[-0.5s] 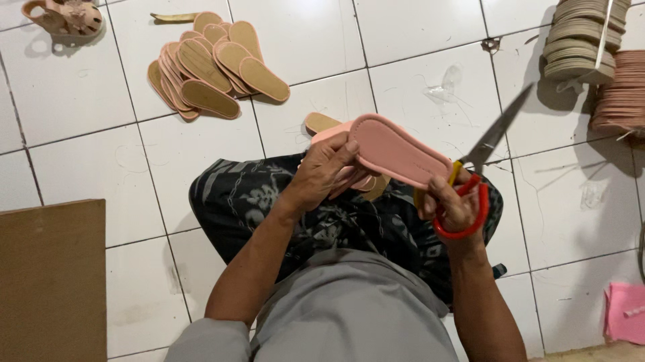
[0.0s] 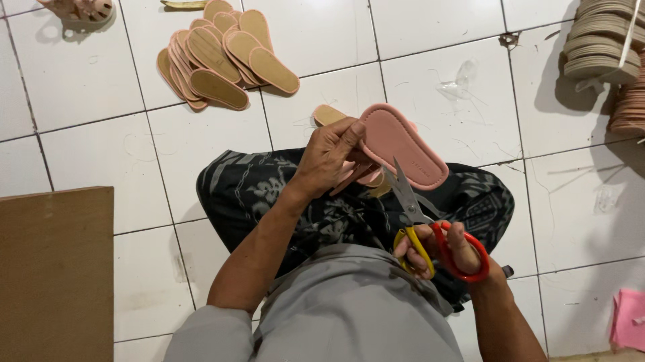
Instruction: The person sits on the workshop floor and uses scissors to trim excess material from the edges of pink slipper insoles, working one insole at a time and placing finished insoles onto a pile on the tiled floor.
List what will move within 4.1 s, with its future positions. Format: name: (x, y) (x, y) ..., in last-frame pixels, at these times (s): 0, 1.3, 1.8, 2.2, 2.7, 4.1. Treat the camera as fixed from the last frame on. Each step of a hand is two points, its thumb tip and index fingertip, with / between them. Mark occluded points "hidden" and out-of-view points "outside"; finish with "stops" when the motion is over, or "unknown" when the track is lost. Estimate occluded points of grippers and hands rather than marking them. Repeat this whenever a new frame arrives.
scissors with red and yellow handles: (417, 218) (407, 211) (456, 181) (472, 153) (456, 180) (459, 172)
left hand: (358, 125)/(369, 145) (360, 125)/(367, 148) (352, 123)/(361, 146) (373, 162)/(384, 159) (369, 139)/(375, 145) (366, 151)/(367, 156)
right hand: (463, 224)/(402, 255) (432, 215)/(399, 240) (451, 200)/(434, 210) (441, 169)/(428, 187) (465, 195)/(425, 203) (450, 186)/(448, 193)

